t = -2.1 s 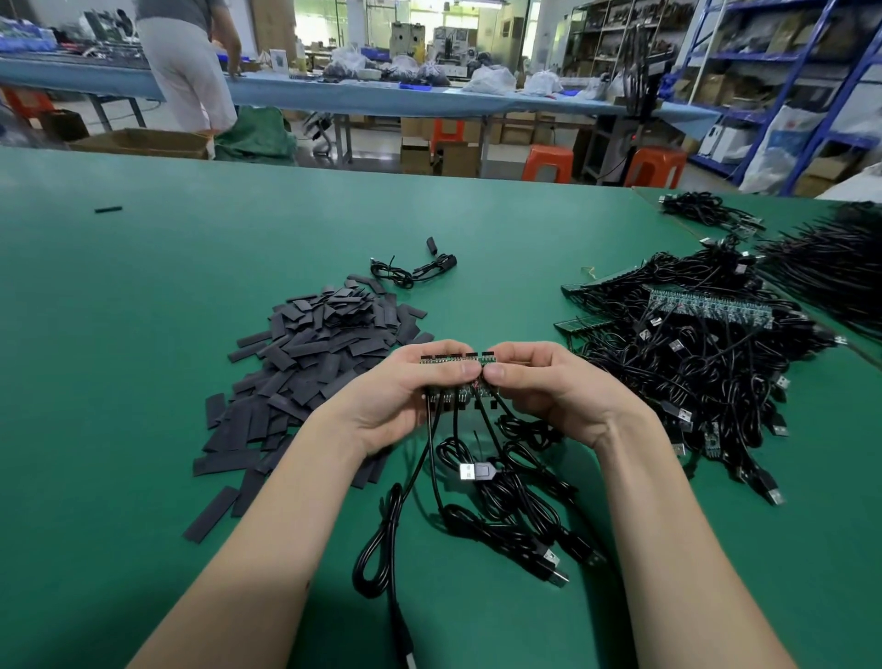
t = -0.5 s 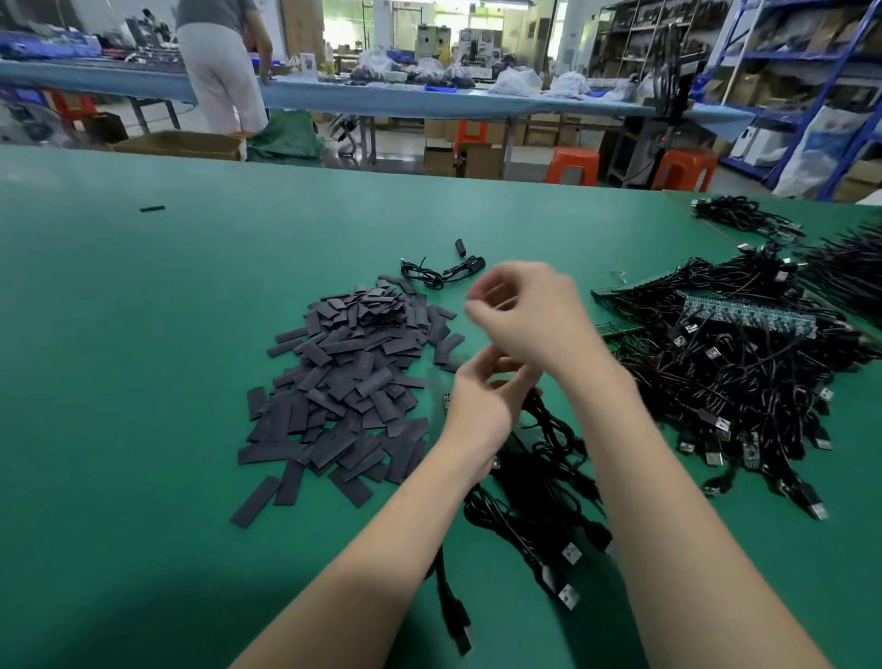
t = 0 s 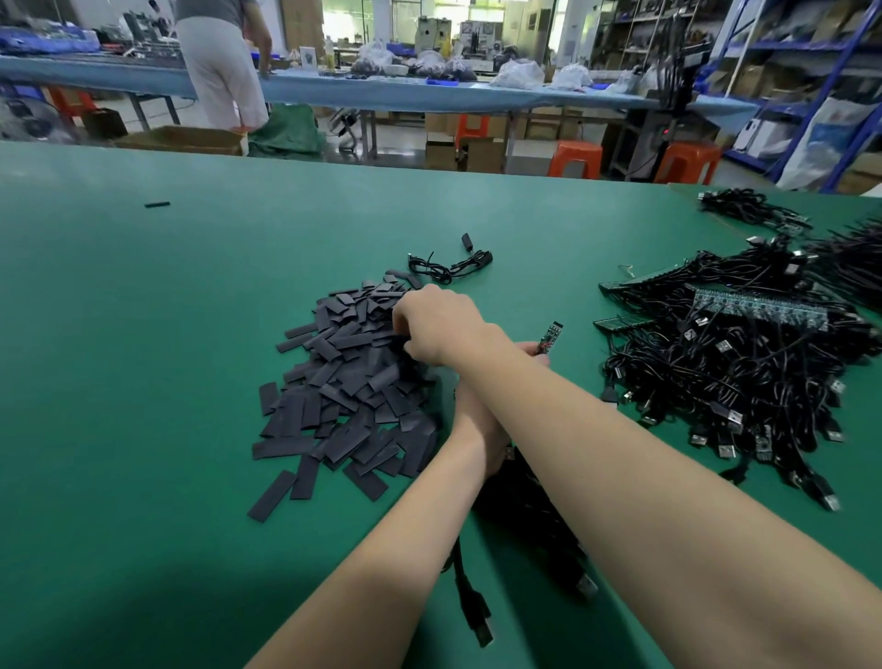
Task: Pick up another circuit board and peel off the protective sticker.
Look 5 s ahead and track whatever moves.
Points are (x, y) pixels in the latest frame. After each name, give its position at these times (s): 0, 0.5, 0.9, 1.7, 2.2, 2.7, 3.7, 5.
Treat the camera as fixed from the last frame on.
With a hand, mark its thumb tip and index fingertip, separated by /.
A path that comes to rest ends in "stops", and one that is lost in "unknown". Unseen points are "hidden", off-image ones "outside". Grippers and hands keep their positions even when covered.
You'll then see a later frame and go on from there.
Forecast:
flat black sleeve: hidden (485, 265) (582, 324) (587, 309) (588, 313) (618, 329) (581, 337) (578, 350)
right hand: (417, 334)/(398, 328) (477, 278)/(492, 280) (581, 314)/(585, 299) (580, 322)/(579, 304) (580, 326)/(578, 308) (618, 340)/(606, 322) (583, 343)/(573, 330) (571, 352)/(566, 348)

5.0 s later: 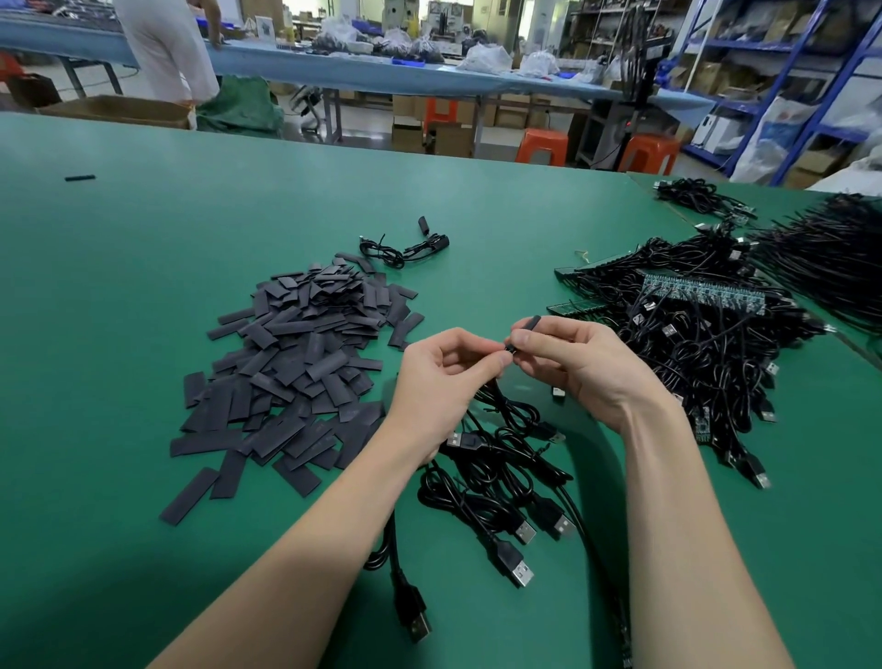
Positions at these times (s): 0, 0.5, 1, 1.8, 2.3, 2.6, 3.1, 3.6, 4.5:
small circuit board with coiled USB cable: (491, 386) (489, 384) (485, 378) (482, 375) (481, 373) (481, 373) (483, 375) (514, 349) (439, 239)
flat black sleeve: (524, 334) (518, 328) (504, 319) (501, 314) (500, 313) (503, 314) (501, 317) (531, 292) hidden
left hand: (508, 361)/(501, 354) (501, 358)/(493, 357) (494, 351)/(486, 351) (493, 345)/(486, 346) (493, 345)/(485, 347) (493, 346)/(487, 347) (492, 347)/(484, 349) (506, 349)/(498, 329) (415, 251)/(418, 247)
right hand: (516, 336)/(512, 332) (515, 331)/(509, 328) (497, 328)/(506, 296) (499, 315)/(503, 292) (501, 313)/(504, 288) (502, 314)/(505, 294) (499, 317)/(500, 297) (533, 281)/(548, 270) (493, 320)/(490, 320)

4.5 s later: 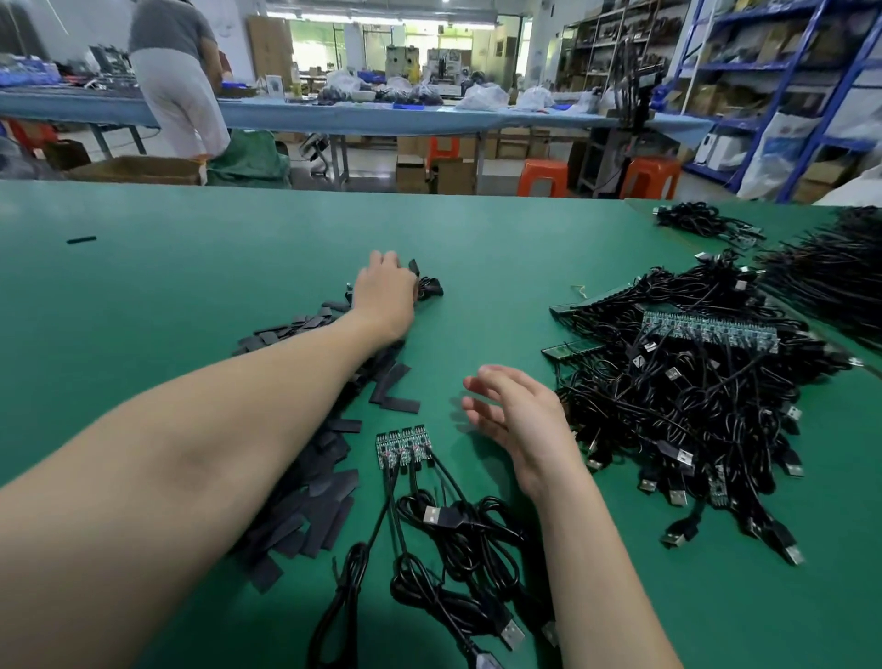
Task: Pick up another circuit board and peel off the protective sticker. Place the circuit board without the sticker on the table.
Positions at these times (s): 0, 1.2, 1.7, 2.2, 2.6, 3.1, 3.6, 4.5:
circuit board strip with black USB cables: (405, 452) (405, 452) (400, 471) (429, 426) (420, 414) (418, 419) (413, 559) (413, 559)
small circuit board with coiled USB cable: (422, 287) (367, 282) stops
small circuit board with coiled USB cable: hidden hidden hidden (460, 427) (451, 414) (467, 418) (469, 411) (458, 454)
left hand: (401, 298)/(405, 294) (443, 348)/(421, 336) (405, 376)/(421, 386) (447, 383)/(446, 386) (434, 389)/(441, 381) (444, 396)/(443, 384) (467, 384)/(463, 378) (446, 412)/(448, 389)
right hand: (477, 373)/(475, 373) (450, 389)/(444, 396) (412, 454)/(429, 456) (440, 396)/(450, 392) (433, 395)/(433, 389) (448, 390)/(449, 382) (471, 357)/(473, 360) (385, 378)/(360, 369)

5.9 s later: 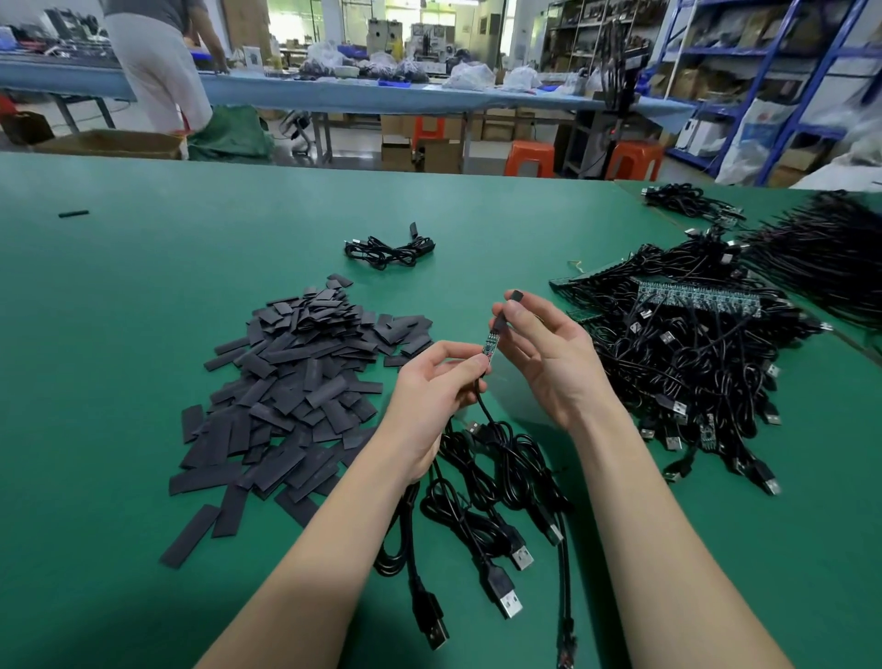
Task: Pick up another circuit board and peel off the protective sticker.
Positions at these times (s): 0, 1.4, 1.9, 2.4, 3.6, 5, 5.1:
flat black sleeve: (506, 312) (526, 336) (507, 334) (512, 332) (508, 337) stops
right hand: (509, 308)/(507, 297) (525, 340)/(527, 314) (504, 346)/(499, 327) (508, 336)/(503, 330) (504, 340)/(497, 337) stops

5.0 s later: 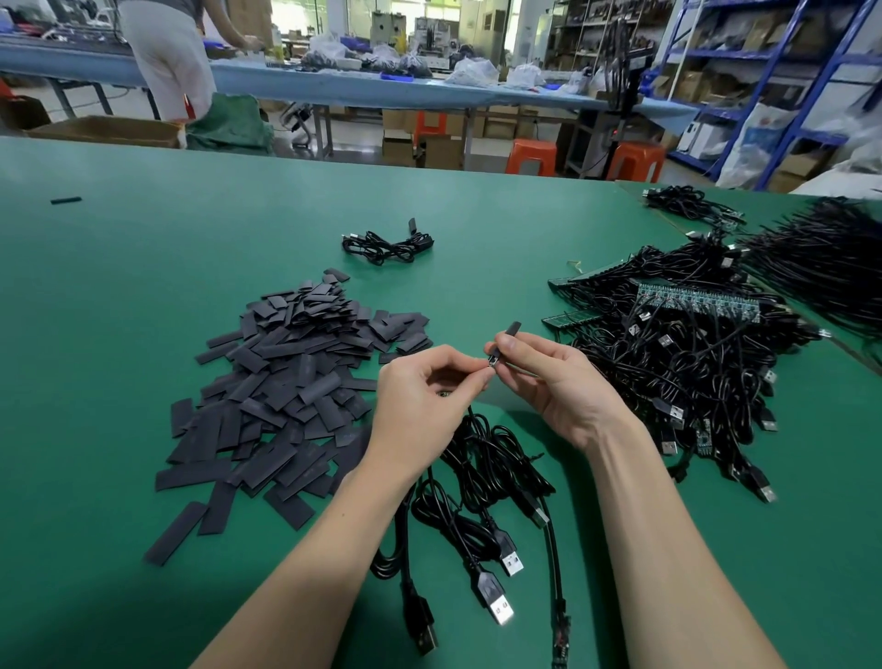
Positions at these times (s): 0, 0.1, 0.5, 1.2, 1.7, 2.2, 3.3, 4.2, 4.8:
small circuit board with coiled USB cable: (471, 406) (467, 405) (463, 405) (482, 401) (478, 396) (475, 376) (466, 380) (528, 379) (510, 371)
flat black sleeve: (506, 339) (505, 339) (498, 346) (501, 345) (500, 346) (480, 327) (478, 337) (527, 288) (528, 305)
left hand: (489, 372)/(489, 370) (489, 373)/(490, 372) (490, 373)/(467, 369) (488, 374)/(480, 371) (487, 377)/(481, 375) (470, 365)/(460, 364) (471, 372)/(461, 369) (481, 365)/(471, 347) (473, 386)/(479, 353)
right hand: (503, 342)/(492, 340) (501, 344)/(491, 342) (494, 352)/(485, 351) (494, 348)/(486, 351) (493, 356)/(483, 356) (474, 336)/(478, 303) (473, 341)/(479, 318) (522, 282)/(533, 271) (526, 294)/(535, 286)

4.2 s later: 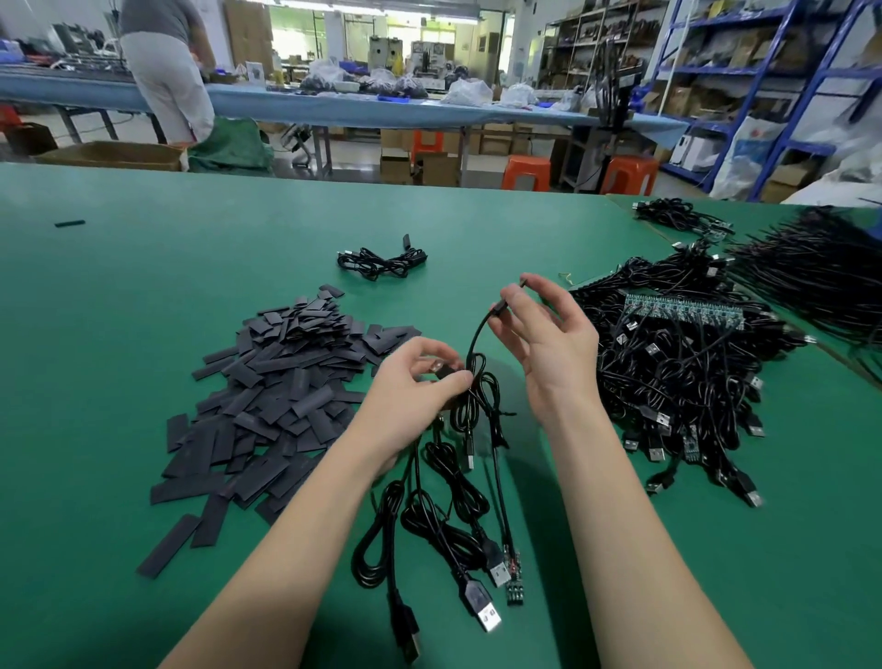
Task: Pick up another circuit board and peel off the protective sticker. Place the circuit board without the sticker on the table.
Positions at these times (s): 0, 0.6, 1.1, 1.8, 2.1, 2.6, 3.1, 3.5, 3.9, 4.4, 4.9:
circuit board strip with black USB cables: (420, 508) (420, 508) (420, 508) (420, 508) (420, 508) (420, 508) (425, 407) (428, 371) (426, 354) (422, 359) (419, 378)
small circuit board with coiled USB cable: (473, 379) (459, 372) (439, 332) (416, 245) (384, 274) stops
flat black sleeve: (507, 299) (510, 316) (514, 311) (457, 270) (448, 277) stops
small circuit board with coiled USB cable: hidden hidden hidden hidden hidden hidden hidden (449, 388) (446, 374) (443, 378) (465, 377)
left hand: (469, 375)/(459, 358) (461, 395)/(468, 363) (450, 347)/(437, 309) (399, 258)/(402, 250) (422, 300)/(414, 287) (431, 355)/(435, 355) (414, 357)/(422, 361) (437, 364)/(433, 358) (429, 345)/(431, 338) (432, 352)/(442, 346) (438, 359)/(437, 350)
right hand: (506, 294)/(517, 283) (511, 305)/(521, 298) (520, 307)/(535, 299) (478, 340)/(477, 336) (474, 341)/(468, 343) (445, 366)/(448, 373) (429, 403)/(440, 406) (442, 377)/(448, 370) (439, 348)/(444, 342) (437, 353)/(434, 350) (458, 338)/(460, 333)

